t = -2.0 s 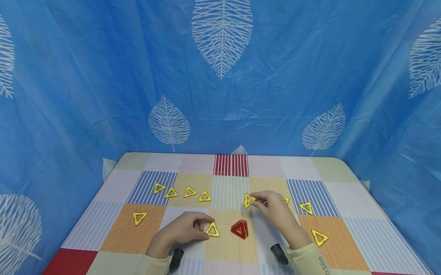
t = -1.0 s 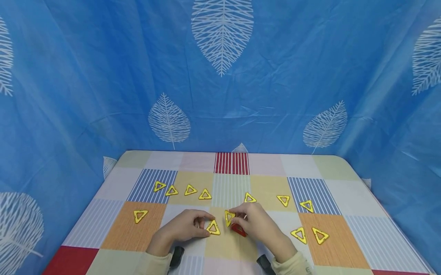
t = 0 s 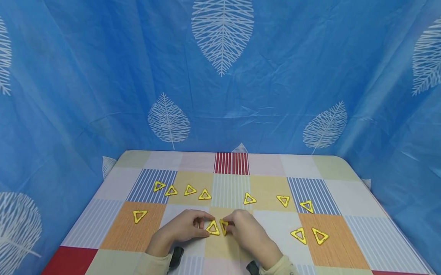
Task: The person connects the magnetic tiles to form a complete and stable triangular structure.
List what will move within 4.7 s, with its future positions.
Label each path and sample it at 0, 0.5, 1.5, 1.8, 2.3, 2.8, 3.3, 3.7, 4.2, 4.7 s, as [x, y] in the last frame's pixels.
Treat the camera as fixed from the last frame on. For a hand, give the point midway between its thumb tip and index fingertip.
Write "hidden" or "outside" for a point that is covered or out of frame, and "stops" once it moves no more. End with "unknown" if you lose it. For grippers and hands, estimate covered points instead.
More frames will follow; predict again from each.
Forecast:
left hand: [214, 229] [214, 229] [215, 229] [215, 230] [207, 227] [165, 217] [138, 215] [138, 214] [138, 216] [140, 211]
right hand: [225, 227] [222, 228] [217, 231] stops

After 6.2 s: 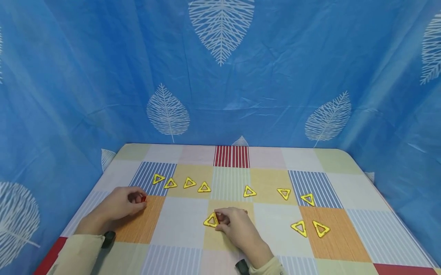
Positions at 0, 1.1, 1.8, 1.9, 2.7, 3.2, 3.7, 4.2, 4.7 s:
yellow and red triangular magnetic tile: [143, 199] [163, 207] [194, 213] [198, 213] [209, 217] [211, 218] [210, 219] [210, 221] [212, 217]
left hand: [146, 203] [164, 206] [197, 212] [201, 213] [210, 218] [215, 220] stops
right hand: [215, 222] [216, 222] [216, 224] [216, 224] [216, 225] [218, 222] [219, 223] [223, 217] [243, 197]

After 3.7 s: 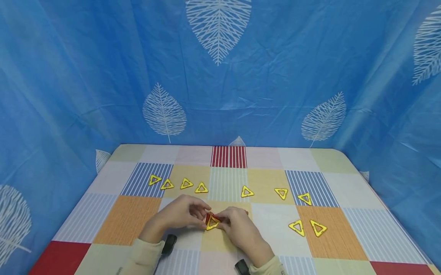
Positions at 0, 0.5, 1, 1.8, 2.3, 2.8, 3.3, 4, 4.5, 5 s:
yellow and red triangular magnetic tile: [247, 192] [247, 192] [247, 192] [247, 192] [247, 192] [247, 190] [236, 195] [225, 215] [218, 216] [216, 217]
right hand: [217, 224] [221, 217] [241, 197] [252, 194] [253, 195] [253, 188] [239, 194] [227, 212] [220, 215] [216, 217]

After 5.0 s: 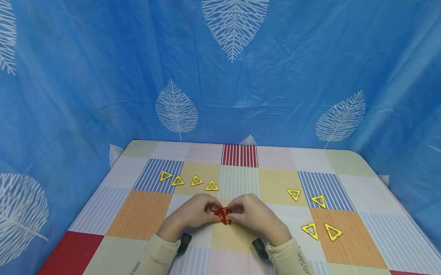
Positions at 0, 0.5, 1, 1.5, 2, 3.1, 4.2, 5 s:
yellow and red triangular magnetic tile: [225, 215] [226, 213] [226, 210] [229, 201] stops
yellow and red triangular magnetic tile: [222, 211] [224, 209] [224, 205] [228, 197] stops
yellow and red triangular magnetic tile: [220, 215] [222, 213] [222, 210] [226, 201] stops
yellow and red triangular magnetic tile: [227, 216] [229, 213] [230, 210] [233, 201] stops
red magnetic tile pyramid: [254, 217] [254, 217] [253, 214] [255, 200] stops
yellow triangular magnetic tile: [212, 186] [212, 186] [212, 186] [212, 186] [212, 186] [212, 186] [238, 215] [245, 233]
left hand: [223, 217] [224, 214] [224, 211] [226, 203] [218, 193] [215, 187] [240, 216] [247, 237]
right hand: [227, 216] [237, 212] [252, 217] [255, 201] [257, 198] stops

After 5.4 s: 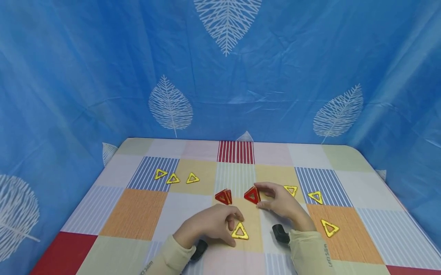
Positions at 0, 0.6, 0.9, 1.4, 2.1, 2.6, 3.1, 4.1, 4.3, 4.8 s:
yellow triangular magnetic tile: [291, 190] [291, 190] [291, 190] [291, 190] [291, 191] [290, 192] [288, 191] [268, 198] [263, 206] [252, 219]
right hand: [257, 195] [273, 185] [284, 187] [296, 189] [297, 189] [297, 191] [294, 193] [274, 197] [269, 204] [258, 217]

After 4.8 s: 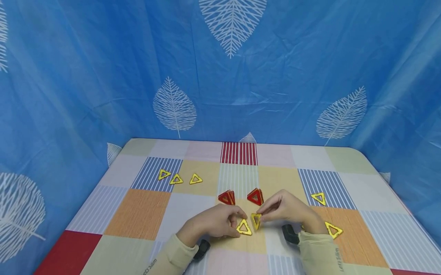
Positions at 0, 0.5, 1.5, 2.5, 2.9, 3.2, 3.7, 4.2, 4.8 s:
left hand: [245, 230] [244, 229] [244, 228] [189, 178] [168, 173] [162, 171] [164, 171] [165, 176] [169, 180]
right hand: [261, 218] [253, 222] [251, 225] stops

